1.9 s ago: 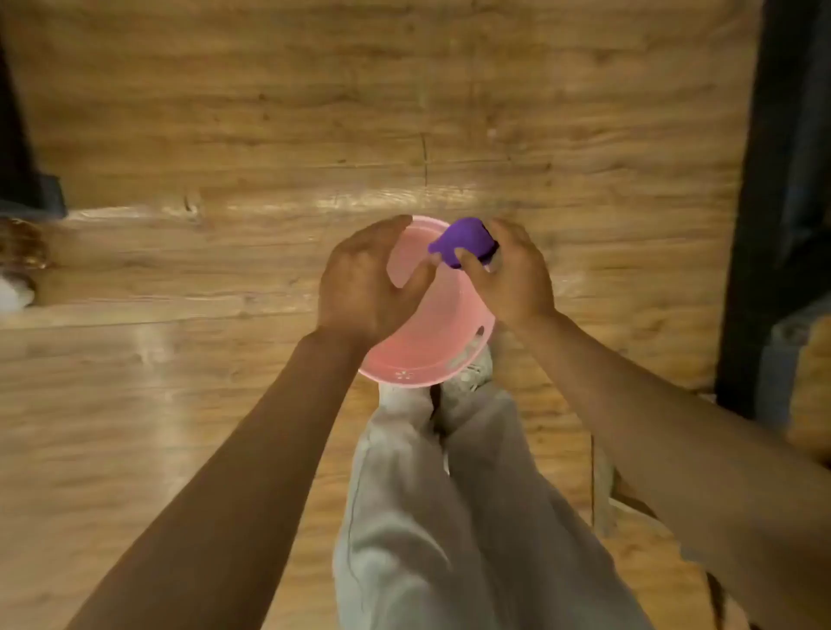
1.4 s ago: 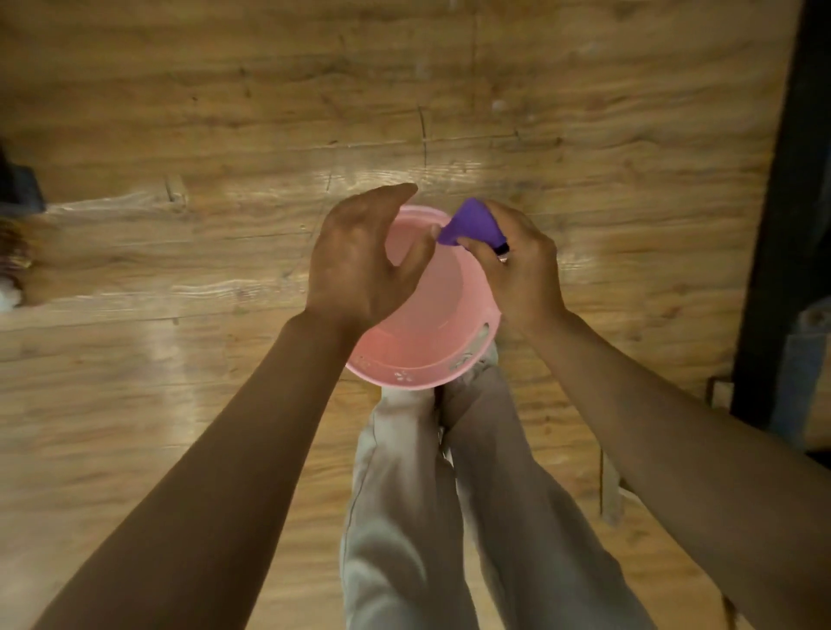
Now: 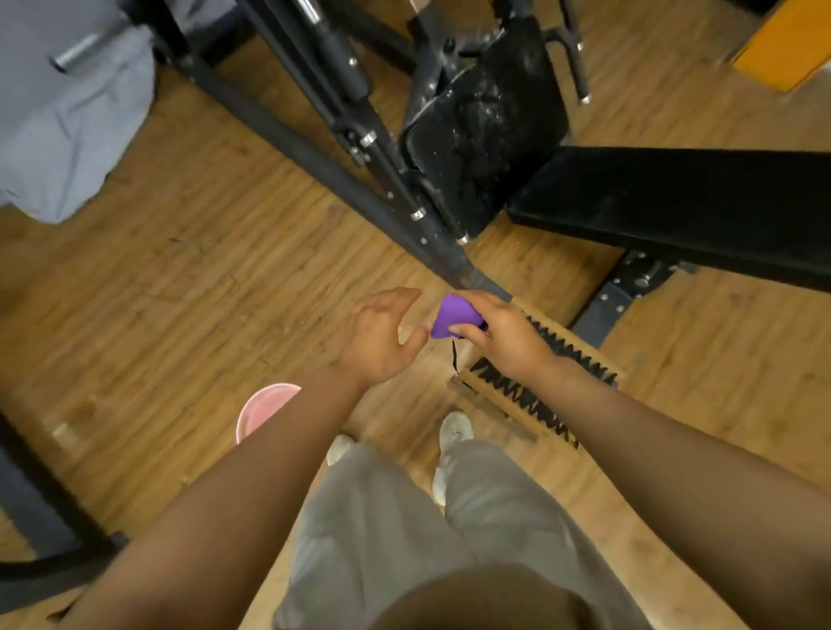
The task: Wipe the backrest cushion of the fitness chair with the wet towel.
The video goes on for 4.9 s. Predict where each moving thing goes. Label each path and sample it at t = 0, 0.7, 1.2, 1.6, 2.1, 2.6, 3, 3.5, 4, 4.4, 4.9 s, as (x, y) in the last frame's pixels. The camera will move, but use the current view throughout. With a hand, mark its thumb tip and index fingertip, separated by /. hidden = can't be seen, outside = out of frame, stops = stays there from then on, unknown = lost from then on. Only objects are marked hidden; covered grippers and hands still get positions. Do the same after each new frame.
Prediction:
purple towel: (457, 316) (520, 173) (488, 109) (450, 98) (417, 106) (418, 104) (419, 109) (424, 105) (417, 107) (405, 116) (424, 101)
left hand: (429, 324)/(416, 303) (479, 169)/(472, 152) (448, 120)/(440, 111) (432, 122)/(421, 113) (415, 127)/(404, 130) (412, 138)/(399, 134) (409, 139)/(399, 136) (410, 141)/(396, 139) (410, 141)/(396, 138) (412, 140)/(397, 138) (414, 127)/(402, 128)
right hand: (452, 325)/(453, 293) (516, 177)/(531, 155) (486, 112)/(495, 93) (452, 101)/(454, 84) (421, 108)/(419, 93) (419, 110)/(404, 96) (424, 111)/(409, 99) (431, 104)/(421, 101) (420, 103)/(418, 107) (406, 118)/(408, 126) (434, 104)/(423, 106)

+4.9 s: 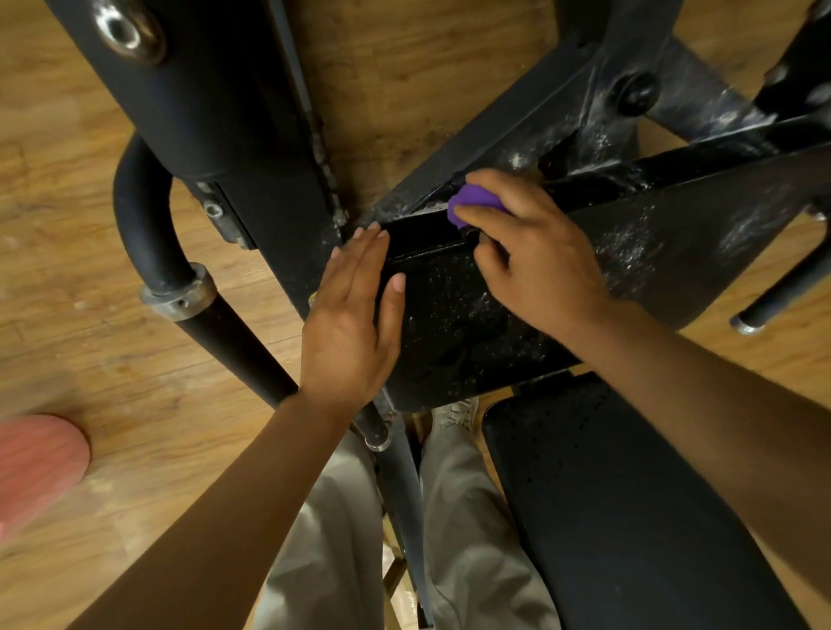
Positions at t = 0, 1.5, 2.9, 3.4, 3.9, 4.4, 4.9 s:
purple towel: (475, 207) (651, 164) (808, 117) (759, 196) outside (827, 188) outside
left hand: (393, 274)/(378, 232) (461, 247)/(433, 215) (459, 250)/(426, 217) (472, 255)/(442, 217) (740, 197)/(767, 144) (734, 199)/(758, 142) (734, 200)/(765, 141)
right hand: (487, 237)/(468, 210) (639, 172)/(656, 117) (806, 138)/(815, 94) (737, 209)/(780, 180) (818, 198)/outside (813, 188)/outside outside

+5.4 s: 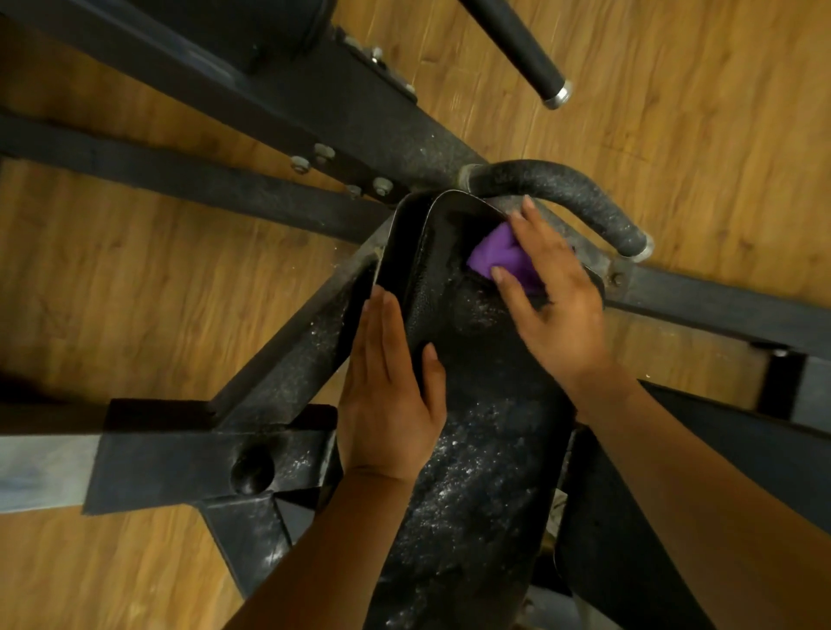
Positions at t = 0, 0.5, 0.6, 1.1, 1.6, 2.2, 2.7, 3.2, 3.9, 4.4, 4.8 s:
purple towel: (504, 256) (437, 223) (463, 235) (544, 274) (593, 273) (605, 274) (590, 316) (519, 442) (503, 424) (507, 405) (500, 240)
right hand: (504, 264)/(514, 214) (444, 230)/(442, 185) (465, 246)/(464, 203) (521, 281)/(527, 243) (595, 269)/(602, 256) (606, 275)/(619, 261) (586, 324)/(611, 307) (509, 452)/(535, 411) (494, 430)/(522, 385) (497, 416)/(522, 370) (498, 254)/(512, 219)

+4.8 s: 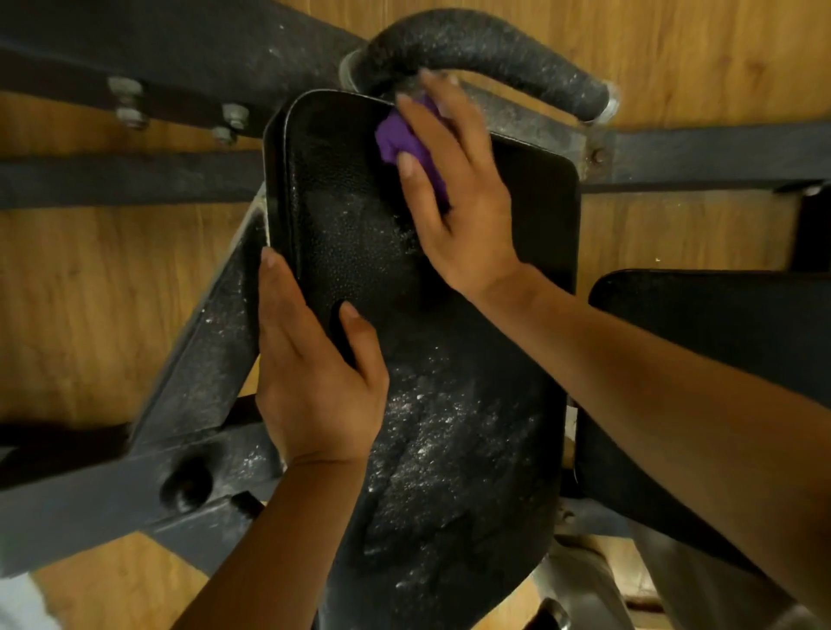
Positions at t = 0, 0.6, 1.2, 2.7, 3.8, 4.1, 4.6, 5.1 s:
purple towel: (409, 143) (335, 138) (299, 144) (365, 292) (346, 317) (428, 441) (364, 399) (333, 344)
left hand: (335, 303)/(264, 261) (334, 305)/(268, 264) (340, 305)/(271, 263) (362, 457)/(285, 414) (349, 459)/(289, 424) stops
right hand: (410, 161)/(418, 110) (340, 142)/(334, 83) (305, 147)/(282, 81) (368, 298)/(343, 243) (339, 329)/(337, 264) (418, 446)/(412, 391) (361, 398)/(349, 347) (341, 348)/(343, 293)

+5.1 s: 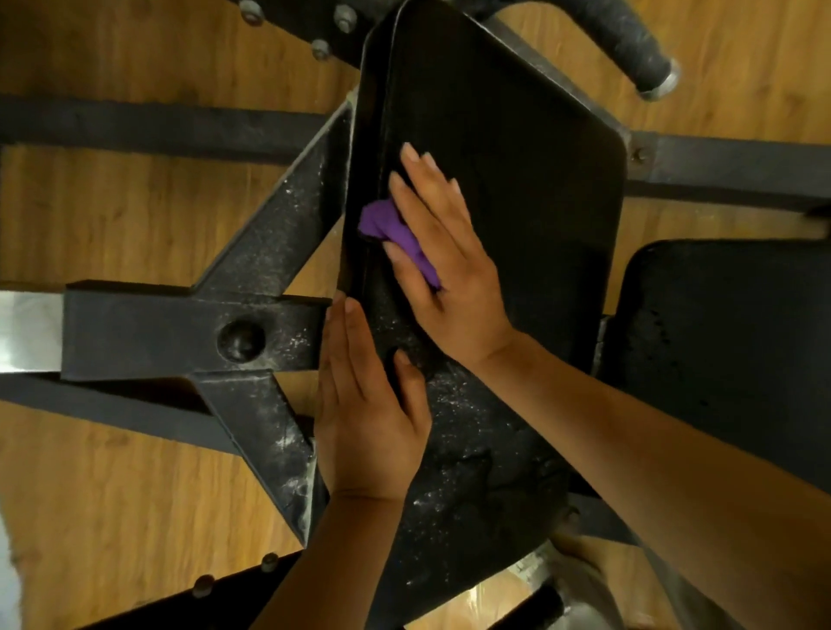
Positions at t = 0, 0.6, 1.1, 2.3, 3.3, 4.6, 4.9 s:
purple towel: (395, 235) (433, 224) (581, 299) (562, 351) (543, 445) (481, 463) (522, 292)
right hand: (402, 240)/(413, 185) (437, 236)/(454, 191) (577, 300)/(597, 277) (562, 377)/(576, 340) (542, 464)/(560, 424) (490, 476)/(497, 431) (520, 327)/(538, 289)

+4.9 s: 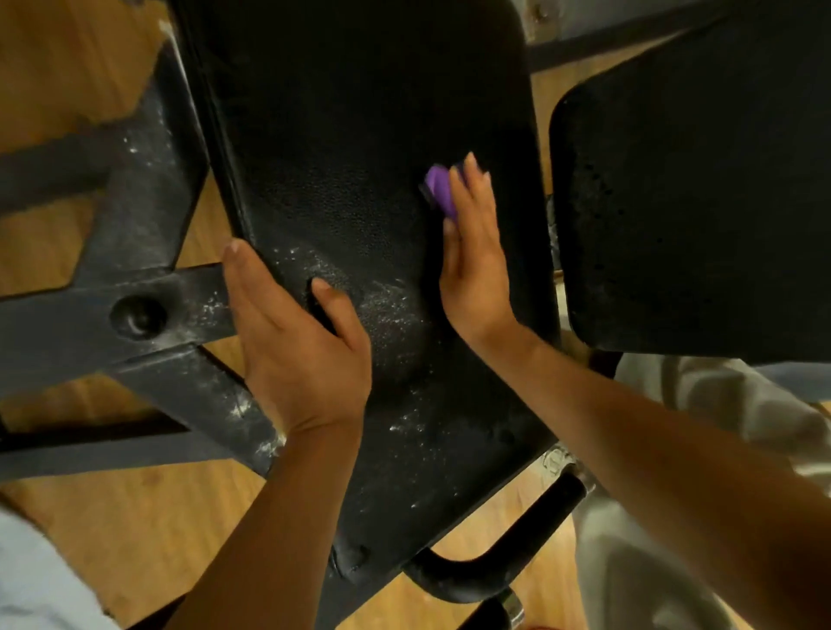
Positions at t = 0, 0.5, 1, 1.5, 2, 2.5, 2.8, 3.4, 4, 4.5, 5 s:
purple towel: (441, 190) (389, 205) (403, 368) (365, 317) (186, 185) (244, 274) (354, 373) (263, 392) (283, 446) (292, 458) (388, 450)
left hand: (311, 282)/(234, 253) (308, 278)/(232, 246) (298, 309)/(229, 258) (328, 354)/(242, 313) (332, 420)/(280, 410) (329, 420)/(279, 411) (331, 423)/(281, 411) (354, 522)/(281, 527) (388, 514)/(302, 532) (414, 503)/(308, 537) (411, 501)/(306, 537)
right hand: (451, 227)/(458, 181) (411, 230)/(407, 174) (426, 367)/(380, 347) (393, 329)/(348, 301) (210, 198)/(150, 163) (288, 280)/(221, 256) (389, 390)/(336, 378) (307, 408)/(249, 393) (331, 449)/(269, 446) (331, 463)/(269, 439) (414, 454)/(367, 441)

